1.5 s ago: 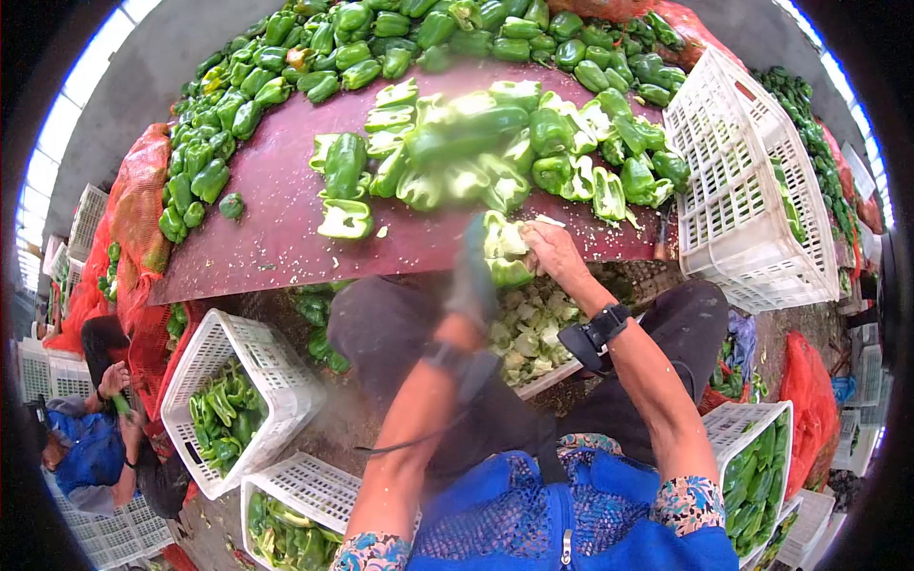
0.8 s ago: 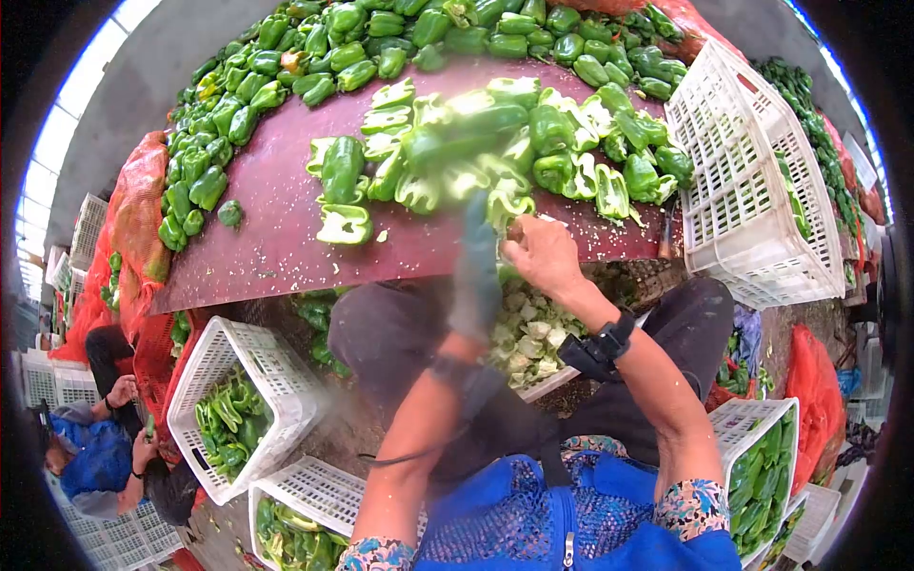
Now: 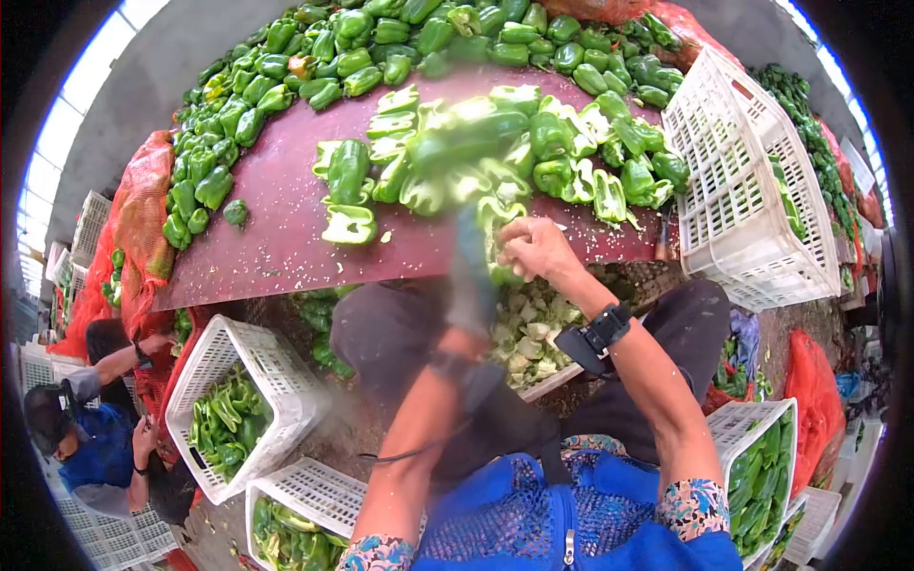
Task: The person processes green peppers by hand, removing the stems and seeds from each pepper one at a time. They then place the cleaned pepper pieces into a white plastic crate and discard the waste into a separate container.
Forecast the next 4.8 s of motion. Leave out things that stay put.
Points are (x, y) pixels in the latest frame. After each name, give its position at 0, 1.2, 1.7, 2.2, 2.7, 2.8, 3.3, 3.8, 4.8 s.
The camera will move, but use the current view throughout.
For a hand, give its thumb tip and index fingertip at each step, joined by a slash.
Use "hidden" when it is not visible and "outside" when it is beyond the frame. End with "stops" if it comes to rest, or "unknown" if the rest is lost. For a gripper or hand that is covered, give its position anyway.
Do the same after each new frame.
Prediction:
large green pepper half: (498, 238) hidden (491, 236) (484, 255) (486, 265) (482, 262) (489, 264) (472, 245) (486, 234)
left hand: (496, 233)/(494, 207) (502, 231)/(465, 184) (491, 229)/(481, 195) (497, 243)/(490, 212) (460, 231)/(484, 215) (466, 227)/(488, 210) (485, 225)/(476, 199) (486, 233)/(451, 195) (492, 231)/(476, 198)
right hand: (506, 243)/(503, 253) (601, 211)/(565, 215) (508, 226)/(508, 216) (489, 238)/(501, 227) (479, 235)/(485, 249) (482, 237)/(487, 252) (483, 232)/(484, 243) (507, 234)/(501, 237) (498, 275)/(503, 261)

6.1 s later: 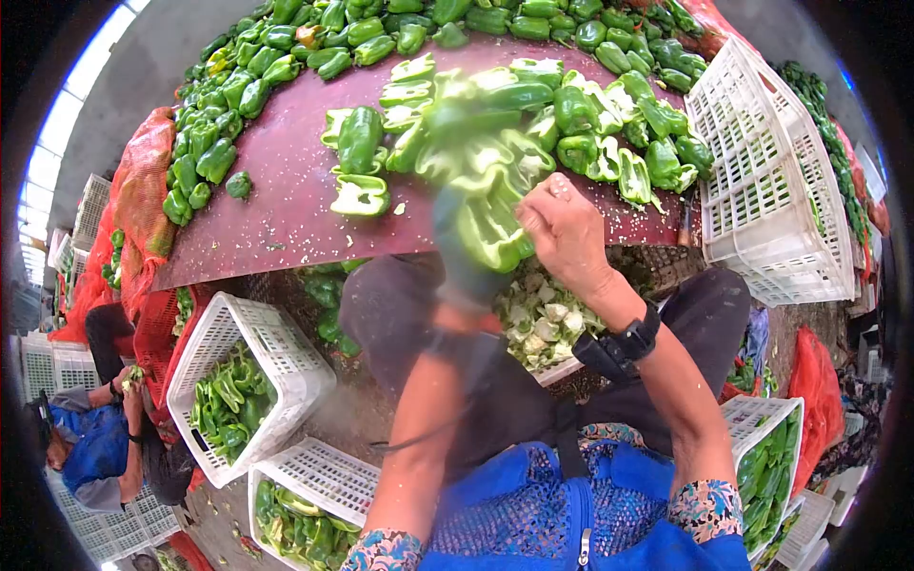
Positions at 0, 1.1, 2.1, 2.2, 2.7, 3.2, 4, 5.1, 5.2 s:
large green pepper half: (493, 226) (510, 231) (512, 226) (507, 225) (556, 235) (805, 101) hidden hidden hidden
stubby green pepper half: (663, 164) (663, 164) (663, 164) (663, 164) (663, 164) (663, 164) (654, 142) (529, 218) (529, 218)
left hand: (504, 197)/(495, 174) (487, 210)/(513, 191) (508, 215)/(520, 191) (499, 211)/(509, 185) (581, 246)/(558, 193) (489, 170)/(510, 157) (535, 169)/(544, 157) (569, 220)/(554, 199) (573, 222)/(559, 201)
right hand: (526, 212)/(532, 211) (512, 207)/(522, 208) (517, 237)/(536, 232) (515, 235)/(533, 232) (552, 238)/(549, 224) unknown

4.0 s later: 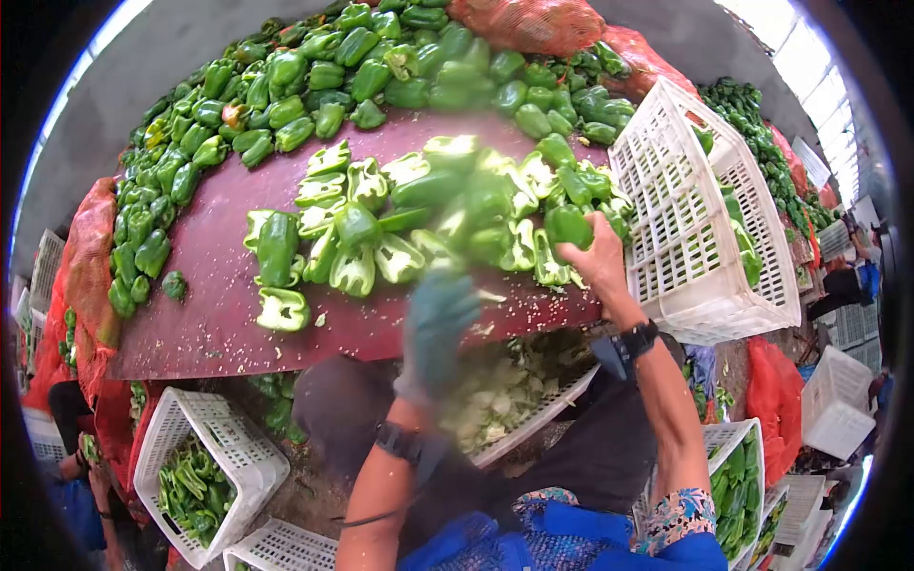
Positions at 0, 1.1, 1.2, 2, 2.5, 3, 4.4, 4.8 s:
stubby green pepper half: (568, 227) (435, 342) (435, 342) (433, 354) (414, 358) (405, 338) (415, 344) (385, 326)
pale pepper core: hidden hidden hidden hidden hidden hidden (448, 357) (483, 309)
left hand: (437, 293)/(449, 272) (470, 348)/(456, 325) (474, 350)/(461, 328) (454, 341)/(453, 320) (448, 367)/(427, 332) (394, 346)/(374, 300) (400, 330)/(403, 315) (413, 320)/(384, 299)
right hand: (563, 245)/(584, 227) (450, 337)/(443, 315) (446, 333)/(442, 314) (443, 337)/(437, 327) (419, 331)/(417, 327) (428, 319)/(440, 313) (452, 357)/(434, 330) (496, 308)/(463, 286)

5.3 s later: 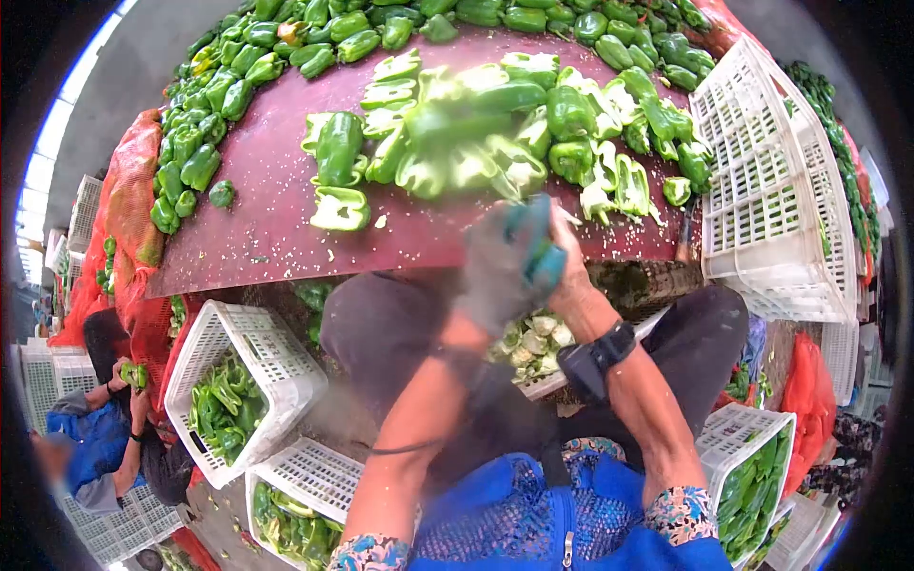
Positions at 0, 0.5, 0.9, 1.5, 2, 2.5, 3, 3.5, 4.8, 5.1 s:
stubby green pepper half: (537, 257) (501, 250) (503, 245) (490, 245) (500, 255) (492, 238) (461, 250) hidden (786, 248) (867, 227)
left hand: (538, 242)/(538, 204) (501, 226)/(501, 194) (508, 234)/(495, 203) (514, 244)/(492, 203) (497, 236)/(503, 196) (496, 236)/(489, 208) (491, 244)/(455, 202) unknown
right hand: (556, 201)/(512, 203) (503, 240)/(512, 224) (508, 237)/(519, 232) (584, 243)/(597, 249) (506, 251)/(498, 236) (485, 255)/(491, 250) (561, 244)/(578, 256) (524, 248)/(519, 229) (786, 259)/(793, 222) (860, 227)/(874, 231)

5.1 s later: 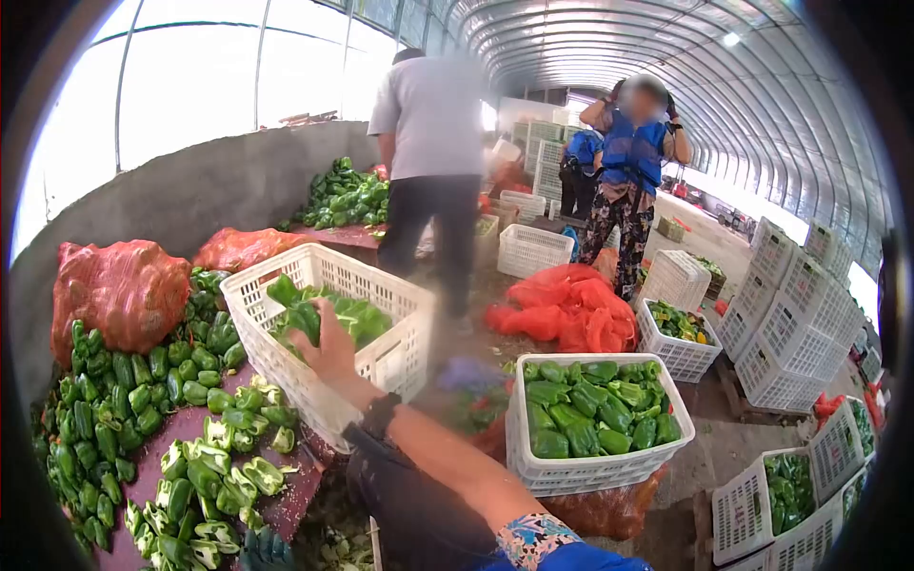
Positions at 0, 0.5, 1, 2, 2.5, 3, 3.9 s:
narrow green pepper half: (263, 475) (263, 475) (262, 474) (260, 472) (254, 541) (256, 566) (251, 550)
right hand: (296, 337)/(311, 309) (431, 297)/(435, 277) (538, 268)/(515, 262) (265, 473)/(269, 468) (267, 552)/(269, 546) (292, 540)/(292, 535) (259, 557)/(253, 540)

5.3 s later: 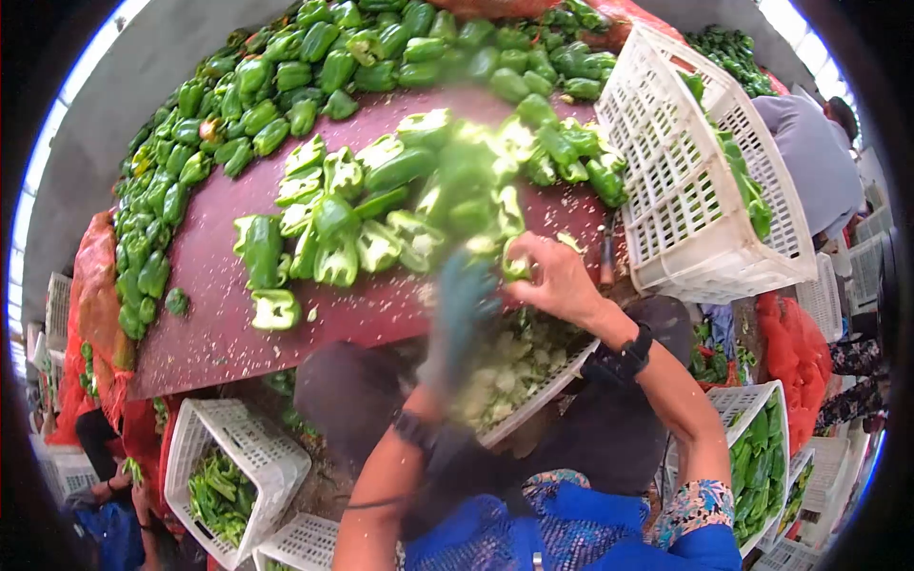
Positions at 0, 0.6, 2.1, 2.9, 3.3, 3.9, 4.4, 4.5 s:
small green pepper piece: (517, 261) (470, 359) (425, 340) (441, 350) (449, 355) (415, 336) (432, 358) hidden
left hand: (479, 279)/(482, 257) (500, 359)/(489, 310) (424, 312)/(425, 289) (461, 322)/(458, 290) (425, 316)/(412, 291) (437, 314)/(409, 278) (437, 328)/(445, 300) (457, 325)/(471, 320)
right hand: (515, 279)/(515, 253) (468, 378)/(469, 353) (468, 332)/(466, 327) (444, 349)/(450, 347) (446, 340)/(443, 344) (496, 346)/(481, 344) (497, 337)/(484, 331) (492, 332)/(484, 327)

